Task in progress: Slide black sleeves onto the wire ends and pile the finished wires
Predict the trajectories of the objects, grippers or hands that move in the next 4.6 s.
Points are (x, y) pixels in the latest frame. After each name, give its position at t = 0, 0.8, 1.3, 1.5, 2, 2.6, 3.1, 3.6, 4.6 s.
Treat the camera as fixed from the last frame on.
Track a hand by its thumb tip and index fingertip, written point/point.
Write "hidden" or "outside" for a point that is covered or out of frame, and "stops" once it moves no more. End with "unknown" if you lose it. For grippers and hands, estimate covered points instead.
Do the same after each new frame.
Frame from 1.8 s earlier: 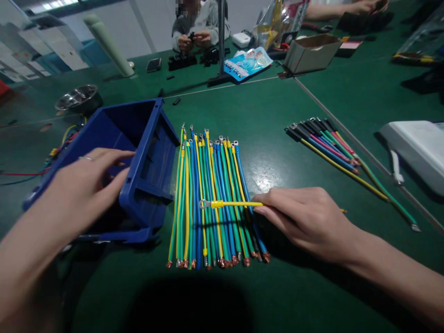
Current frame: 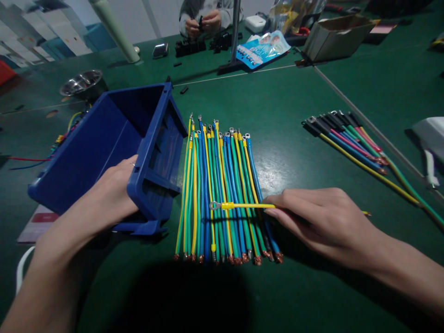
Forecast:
yellow-green wire with ring terminal: (271, 206) (274, 205) (281, 197) (281, 202) (283, 208) (274, 215) (267, 220) (277, 206) (275, 204)
black sleeve: hidden hidden (228, 239) (211, 219) (207, 218) (214, 223) (225, 228) (236, 210) (244, 206)
right hand: (271, 215)/(267, 213) (273, 214)/(268, 211) (289, 202)/(265, 188) (284, 206)/(268, 195) (287, 209)/(274, 205) (281, 217)/(269, 212) (273, 223)/(260, 220) (282, 210)/(270, 204) (281, 206)/(267, 199)

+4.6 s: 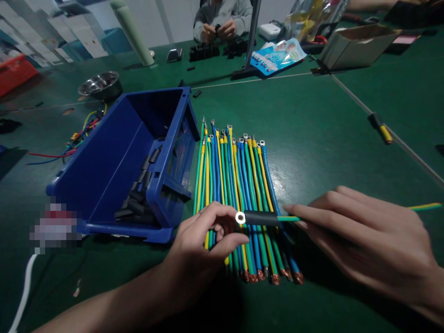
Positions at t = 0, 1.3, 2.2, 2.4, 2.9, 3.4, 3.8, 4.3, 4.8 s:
yellow-green wire with ring terminal: (297, 219) (294, 223) (289, 221) (287, 226) (288, 227) (284, 221) (307, 203) (311, 219) (307, 221)
black sleeve: (262, 218) (258, 222) (258, 220) (255, 227) (255, 229) (255, 227) (264, 188) (288, 149) (283, 155)
left hand: (235, 231)/(241, 224) (235, 228)/(242, 215) (234, 226)/(239, 213) (238, 232)/(246, 214) (236, 228)/(248, 224) (238, 230)/(251, 227) (234, 229)/(236, 209) (263, 282)/(256, 213) (266, 295)/(257, 213)
right hand: (304, 223)/(288, 213) (303, 225)/(284, 216) (302, 228)/(289, 224) (302, 232)/(287, 228) (301, 232)/(287, 230) (298, 227)/(286, 223) (315, 214)/(304, 208) (301, 200)/(291, 180) (300, 203)/(299, 206)

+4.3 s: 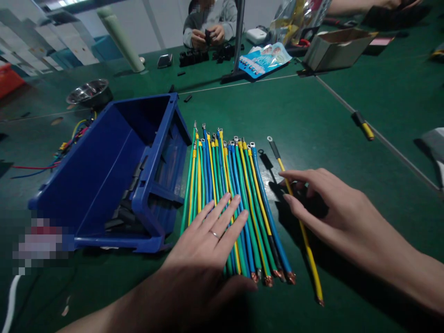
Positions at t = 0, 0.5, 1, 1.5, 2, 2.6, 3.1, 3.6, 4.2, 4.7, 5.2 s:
yellow-green wire with ring terminal: (299, 218) (297, 221) (304, 183) (306, 175) (322, 183) stops
black sleeve: (275, 150) (270, 156) (273, 145) (281, 144) (289, 140) stops
yellow-green wire with ring terminal: (258, 192) (258, 192) (258, 192) (258, 192) (258, 192) (258, 192) (258, 192) (262, 194) (279, 200) (294, 186) (313, 154)
left hand: (256, 285)/(248, 215) (260, 299)/(249, 215) unknown
right hand: (290, 200)/(280, 181) (290, 202)/(289, 206) (301, 183)/(300, 185) (307, 182)/(310, 187) (297, 198)/(283, 190) (279, 221)/(270, 218) (269, 220)/(266, 218) (266, 212)/(269, 215) (281, 203)/(280, 215) (292, 179)/(288, 193) (317, 163)/(308, 180)

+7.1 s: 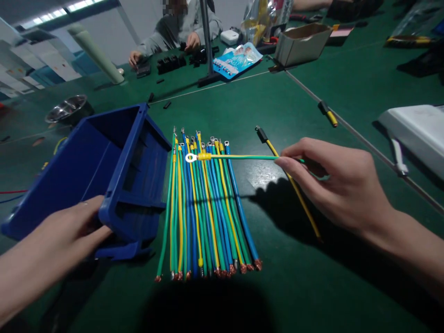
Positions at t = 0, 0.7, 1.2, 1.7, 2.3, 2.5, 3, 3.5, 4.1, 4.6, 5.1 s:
yellow-green wire with ring terminal: (267, 157) (260, 176) (258, 176) (263, 171) (264, 186) (261, 187) (258, 193) (257, 196) (256, 198) (257, 199) (256, 202)
black sleeve: hidden hidden hidden (213, 250) (195, 205) (196, 206) (204, 211) (202, 212) (200, 212) (201, 213) (199, 220)
left hand: (120, 209)/(132, 199) (117, 205)/(142, 203) unknown
right hand: (277, 165)/(281, 169) (271, 177)/(268, 178) (270, 177)/(268, 178) (277, 173)/(267, 173) (269, 188)/(276, 188) (268, 190)/(272, 191) (264, 197)/(269, 198) (261, 200)/(267, 203) (263, 201)/(269, 206) (263, 202)/(272, 208) (262, 205)/(276, 211)

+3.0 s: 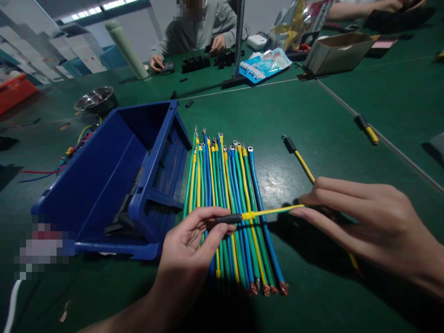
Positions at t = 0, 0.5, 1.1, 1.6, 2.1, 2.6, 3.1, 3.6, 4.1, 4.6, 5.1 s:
yellow-green wire with ring terminal: (290, 208) (289, 211) (289, 213) (288, 214) (287, 218) (286, 220) (286, 221) (286, 222) (284, 226) (286, 220) (286, 219)
black sleeve: (229, 219) (226, 220) (226, 220) (227, 221) (225, 228) (222, 227) (223, 229) (222, 233) (220, 232) (220, 232) (218, 229)
left hand: (229, 220)/(228, 215) (226, 221)/(225, 216) (225, 222)/(226, 217) (223, 225)/(226, 219) (227, 233)/(230, 225) (224, 230)/(235, 223) (221, 232)/(235, 221) (221, 230)/(236, 229) (226, 231)/(239, 228) (224, 232)/(238, 231) (227, 232)/(230, 225)
right hand: (299, 215)/(303, 215) (296, 217)/(300, 221) (298, 219)/(303, 224) (298, 220)/(305, 227) (297, 223)/(311, 232) (295, 227)/(307, 230) (295, 227)/(309, 236) (294, 225)/(302, 226) (292, 230)/(311, 242) (292, 225)/(299, 224) (295, 223)/(307, 228)

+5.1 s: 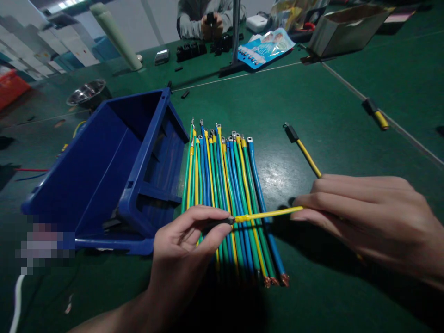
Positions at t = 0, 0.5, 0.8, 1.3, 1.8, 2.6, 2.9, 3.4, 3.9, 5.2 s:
yellow-green wire with ring terminal: (287, 211) (288, 216) (287, 216) (284, 219) (283, 214) (289, 212) (291, 215) (290, 216) (289, 218) (283, 212)
black sleeve: (216, 222) (220, 225) (220, 226) (218, 226) (220, 226) (243, 216) (242, 222) (243, 224) (245, 225) (237, 219)
left hand: (225, 225)/(228, 218) (227, 227)/(237, 219) (224, 225)/(234, 219) (224, 224)/(239, 223) (227, 232)/(233, 217) (226, 224)/(221, 210) (225, 227)/(229, 219) (226, 230)/(231, 224) (227, 229)/(230, 221) (226, 227)/(230, 219)
right hand: (298, 214)/(310, 219) (297, 217)/(318, 230) (297, 219)/(317, 232) (290, 224)/(301, 224) (291, 212)/(296, 214) (298, 208)/(306, 212) (299, 209)/(308, 215) (295, 212)/(302, 218) (294, 214)/(296, 214) (292, 222)/(291, 221)

